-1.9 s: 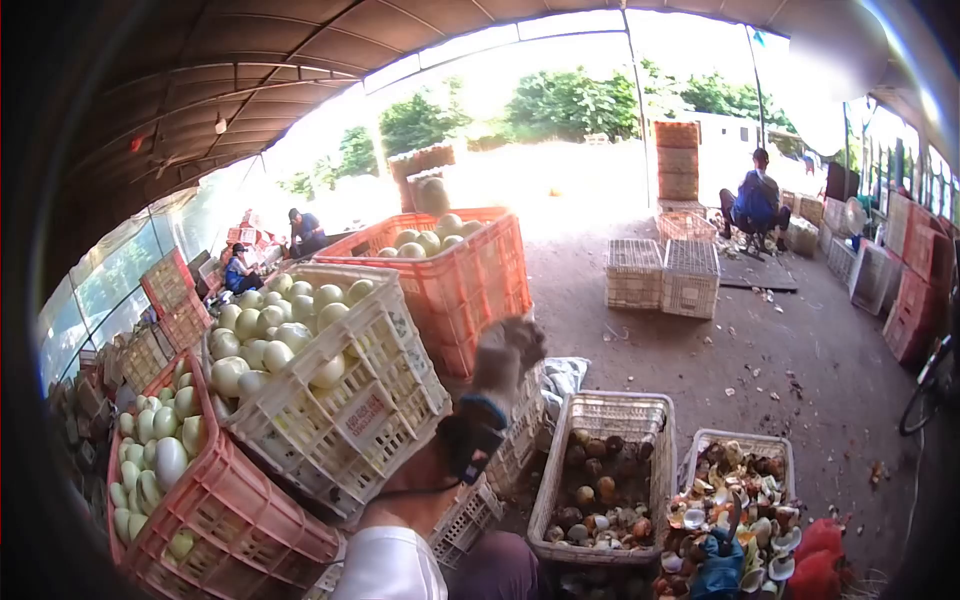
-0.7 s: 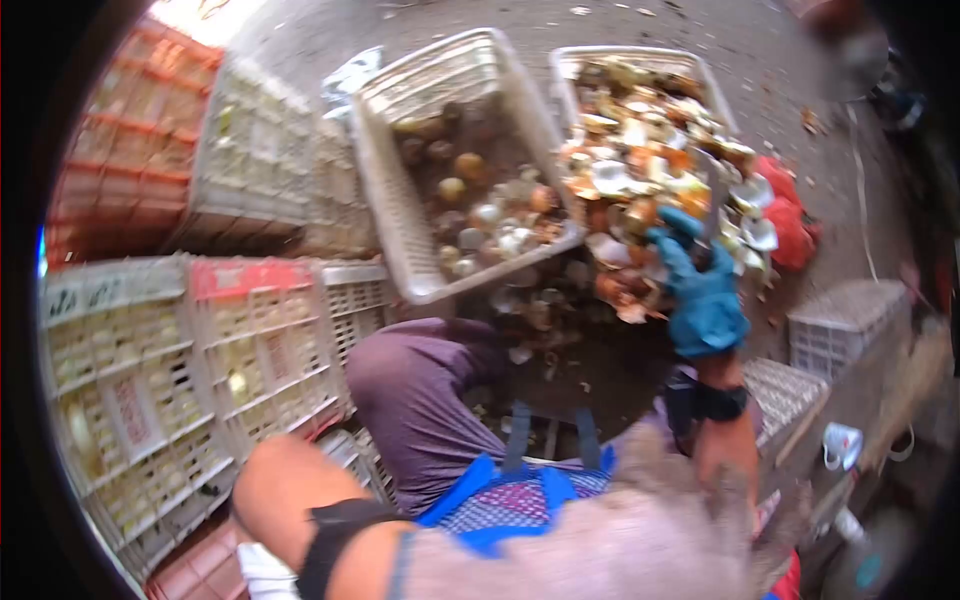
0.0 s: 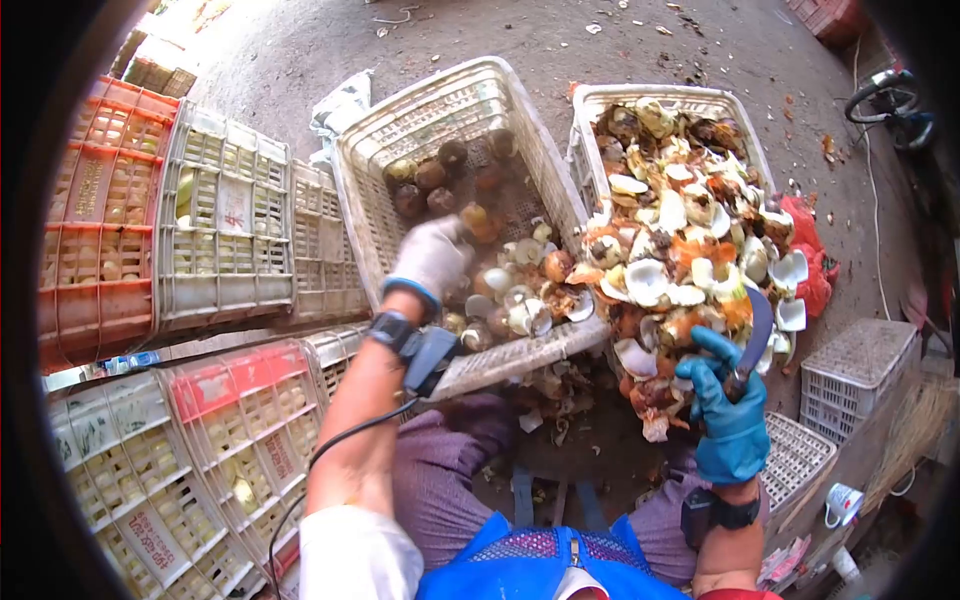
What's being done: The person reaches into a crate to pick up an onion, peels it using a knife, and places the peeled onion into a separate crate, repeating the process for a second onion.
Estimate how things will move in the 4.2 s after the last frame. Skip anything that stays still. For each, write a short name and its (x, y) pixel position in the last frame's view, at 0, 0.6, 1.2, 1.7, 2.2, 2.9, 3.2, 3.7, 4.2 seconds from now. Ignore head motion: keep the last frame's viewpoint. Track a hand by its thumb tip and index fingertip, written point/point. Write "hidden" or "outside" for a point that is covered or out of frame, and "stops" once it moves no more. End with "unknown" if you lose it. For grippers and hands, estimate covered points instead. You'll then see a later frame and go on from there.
curved knife: (754, 337) (757, 356) (707, 374) (672, 390) (643, 385) (640, 385) (647, 387) (702, 395) (609, 454)
golden-skinned onion: (478, 307) (509, 315) (577, 331) (609, 359) (590, 360) (601, 386) (601, 397) (624, 401) (630, 380)
left hand: (471, 249)/(470, 235) (500, 279)/(482, 262) (586, 375)/(570, 276) (627, 398)/(601, 313) (601, 383)/(586, 324) (605, 413)/(602, 359) (601, 410)/(614, 361) (629, 426)/(634, 372) (616, 383)/(650, 386)
right hand: (695, 364)/(700, 333) (694, 371)/(717, 342) (693, 404)/(700, 365) (681, 408)/(689, 368) (673, 411)/(680, 364) (629, 436)/(634, 387) (678, 404)/(682, 373) (691, 433)/(690, 387) (652, 436)/(677, 388)

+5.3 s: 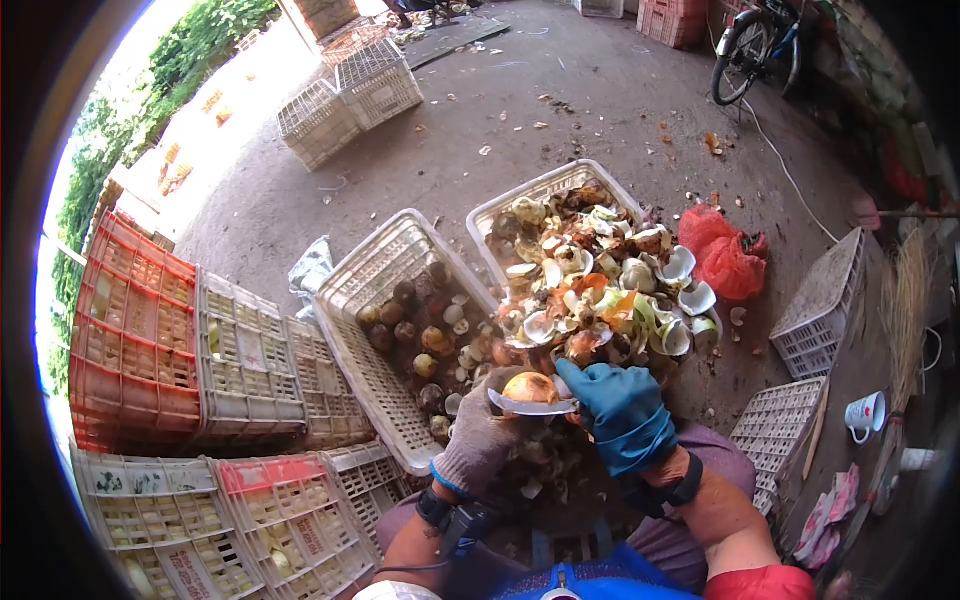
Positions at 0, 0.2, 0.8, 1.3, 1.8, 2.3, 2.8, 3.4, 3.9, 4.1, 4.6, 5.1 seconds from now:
curved knife: (537, 406) (551, 408) (550, 433) (550, 420) (564, 378) (554, 381) (556, 371) (552, 378) (552, 365) (550, 364) (572, 351) (614, 308)
golden-skinned onion: (530, 396) (534, 403) (551, 415) (560, 416) (507, 374) (488, 366) (491, 362) (491, 365) (497, 365) (495, 366) (542, 392) (537, 380)
left hand: (542, 416)/(526, 374) (550, 428)/(537, 384) (576, 439)/(559, 393) (575, 441)/(568, 395) (530, 393)/(505, 348) (500, 384)/(480, 341) (510, 382)/(482, 339) (512, 381)/(482, 343) (516, 382)/(483, 342) (501, 378)/(480, 343) (560, 414)/(544, 371) (528, 390)/(539, 359)
right hand: (581, 395)/(565, 361) (591, 395)/(576, 362) (592, 407)/(572, 380) (601, 392)/(586, 358) (565, 415)/(563, 385) (567, 404)/(562, 361) (556, 390)/(554, 362) (561, 396)/(561, 371) (549, 405)/(540, 396) (551, 411)/(540, 403) (574, 379)/(568, 361) (601, 345)/(597, 338)

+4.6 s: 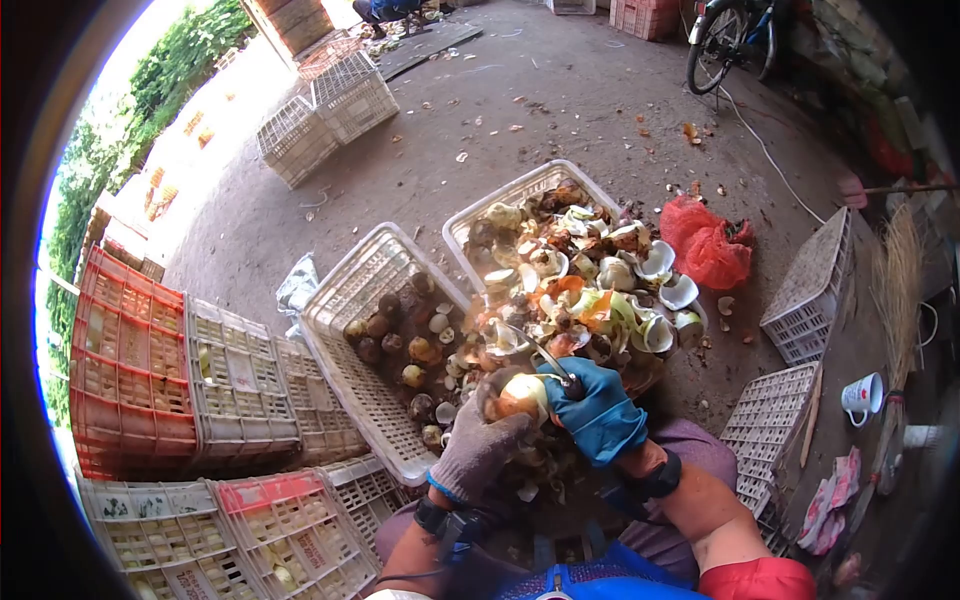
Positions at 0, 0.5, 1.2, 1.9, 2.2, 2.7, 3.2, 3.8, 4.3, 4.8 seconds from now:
curved knife: (546, 357) (585, 312) (568, 326) (519, 361) (510, 369) (520, 358) (554, 307) (506, 377) (518, 389) (566, 333)
golden-skinned onion: (519, 399) (511, 388) (489, 383) (505, 398) (503, 395) (506, 400) (502, 400) (501, 396) (505, 401) (494, 408)
left hand: (537, 420)/(520, 378) (500, 399)/(514, 367) (495, 390)/(484, 361) (518, 414)/(508, 384) (520, 398)/(499, 378) (527, 412)/(504, 378) (509, 405)/(506, 377) (510, 399)/(505, 379) (519, 406)/(508, 382) (518, 413)/(496, 358)
right hand: (549, 385)/(542, 367) (573, 349)/(570, 342) (548, 350)/(556, 313) (538, 392)/(529, 373) (530, 391)/(527, 373) (532, 390)/(531, 372) (553, 350)/(563, 327) (525, 404)/(516, 366) (532, 402)/(527, 384) (560, 348)/(567, 316)

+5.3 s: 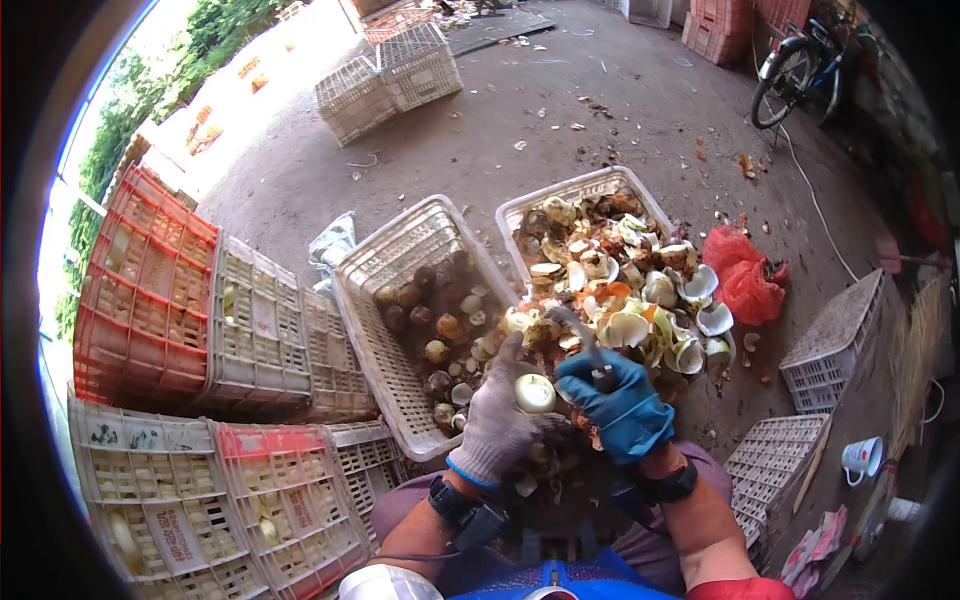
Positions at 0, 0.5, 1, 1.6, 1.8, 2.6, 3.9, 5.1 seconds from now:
curved knife: (583, 337) (638, 291) (623, 309) (680, 327) (683, 336) (599, 348) (549, 379) (577, 381)
golden-skinned onion: (534, 393) (392, 352) hidden hidden hidden hidden hidden hidden
dark brown-skinned onion: (438, 384) (438, 384) (438, 384) hidden hidden (450, 341) (498, 375) (539, 382)
left hand: (565, 406)/(518, 333) (382, 344)/(382, 335) (180, 321)/(193, 303) (431, 375)/(427, 371) (447, 388)/(430, 380) (426, 365)/(449, 314) (509, 384)/(501, 345) (510, 363)/(557, 370)
right hand: (567, 381)/(566, 369) (615, 331)/(620, 320) (601, 359)/(611, 342) (641, 354)/(647, 333) (640, 357)/(647, 339) (589, 380)/(588, 358) (584, 395)/(574, 360) (568, 386)/(566, 362)

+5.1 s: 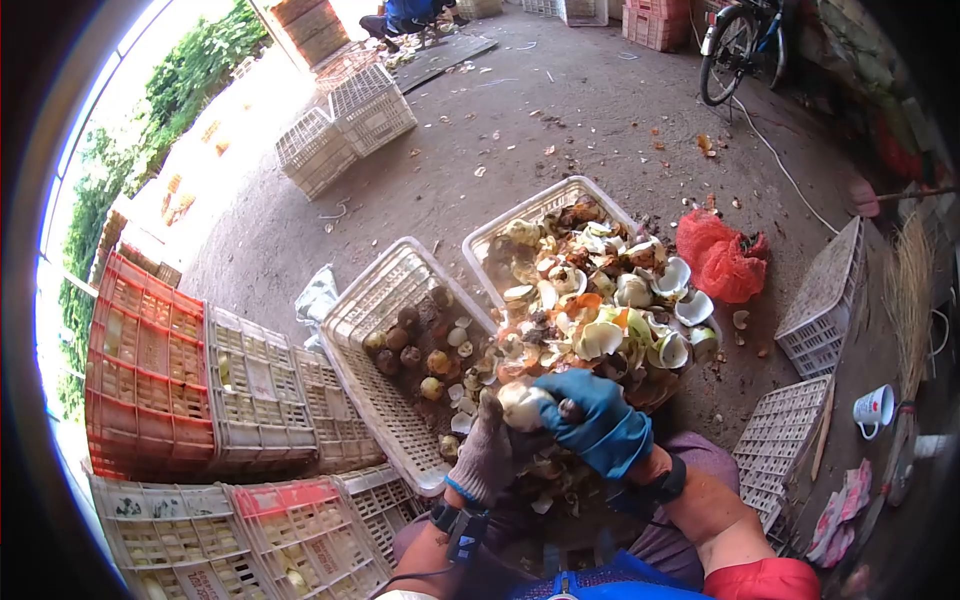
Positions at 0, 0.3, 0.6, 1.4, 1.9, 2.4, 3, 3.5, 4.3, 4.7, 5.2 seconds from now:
curved knife: (552, 399) (658, 293) (554, 378) (520, 408) (530, 423) (554, 421) (545, 385) (542, 412) (538, 359) (521, 392) (526, 394)
dark brown-skinned onion: (522, 405) (496, 394) (498, 395) (502, 404) (515, 415) (520, 417) (489, 394) (459, 385) (470, 383) stops
left hand: (486, 393)/(537, 390) (516, 410)/(500, 371) (521, 415)/(489, 367) (524, 435)/(494, 377) (540, 436)/(504, 389) (545, 445)/(512, 390) (520, 422)/(477, 369) (485, 391)/(454, 365) (487, 396)/(465, 362) (489, 398)/(462, 366) (507, 404)/(458, 360)
right hand: (545, 405)/(539, 383) (599, 338)/(594, 327) (566, 385)/(558, 345) (565, 405)/(543, 371) (575, 407)/(557, 372) (578, 414)/(568, 370) (557, 408)/(552, 379) (566, 433)/(559, 405) (537, 401)/(536, 392) (550, 410)/(540, 377) (543, 406)/(540, 384)

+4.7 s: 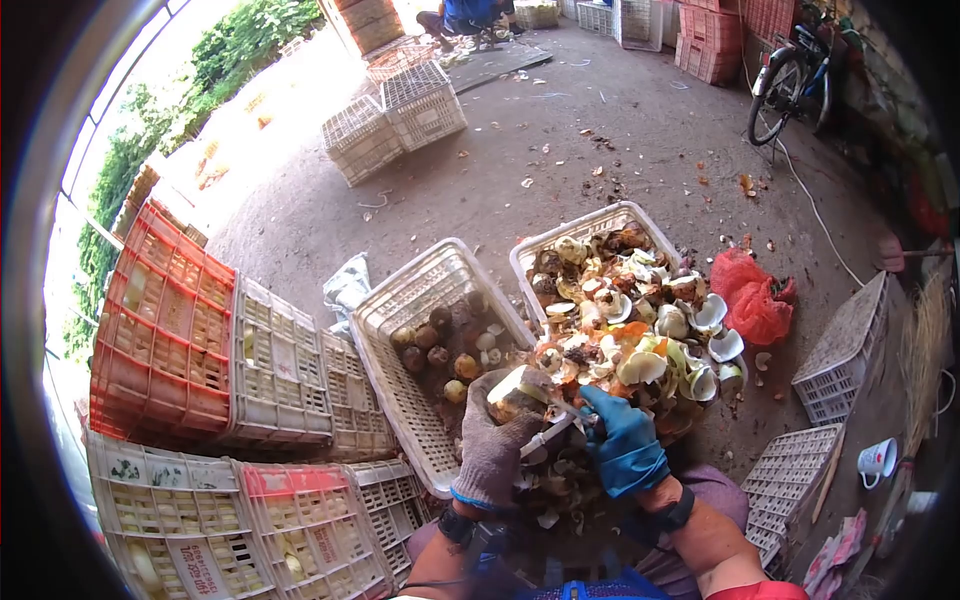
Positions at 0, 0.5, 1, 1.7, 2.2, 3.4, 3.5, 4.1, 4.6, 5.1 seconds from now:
curved knife: (564, 408) (567, 410) (611, 369) (610, 371) (587, 394) (577, 412) (576, 418) (605, 418) (641, 391) (628, 396)
dark brown-skinned onion: (519, 396) (526, 395) (525, 394) (552, 418) (565, 432) (560, 422) (562, 424) (577, 435) (574, 429) (533, 402)
left hand: (538, 410)/(512, 376) (554, 418)/(511, 370) (527, 411)/(522, 368) (570, 429)/(550, 392) (587, 446)/(567, 408) (581, 437)/(564, 408) (582, 440)/(566, 411) (590, 450)/(582, 414) (570, 437)/(579, 383) (491, 391)/(550, 378)
right hand: (589, 428)/(585, 395) (582, 423)/(582, 401) (593, 416)/(572, 418) (582, 411)/(583, 397) (589, 425)/(594, 390) (583, 439)/(581, 402) (588, 442)/(583, 404) (610, 432)/(602, 407) (629, 412)/(626, 387) (602, 408)/(619, 373)

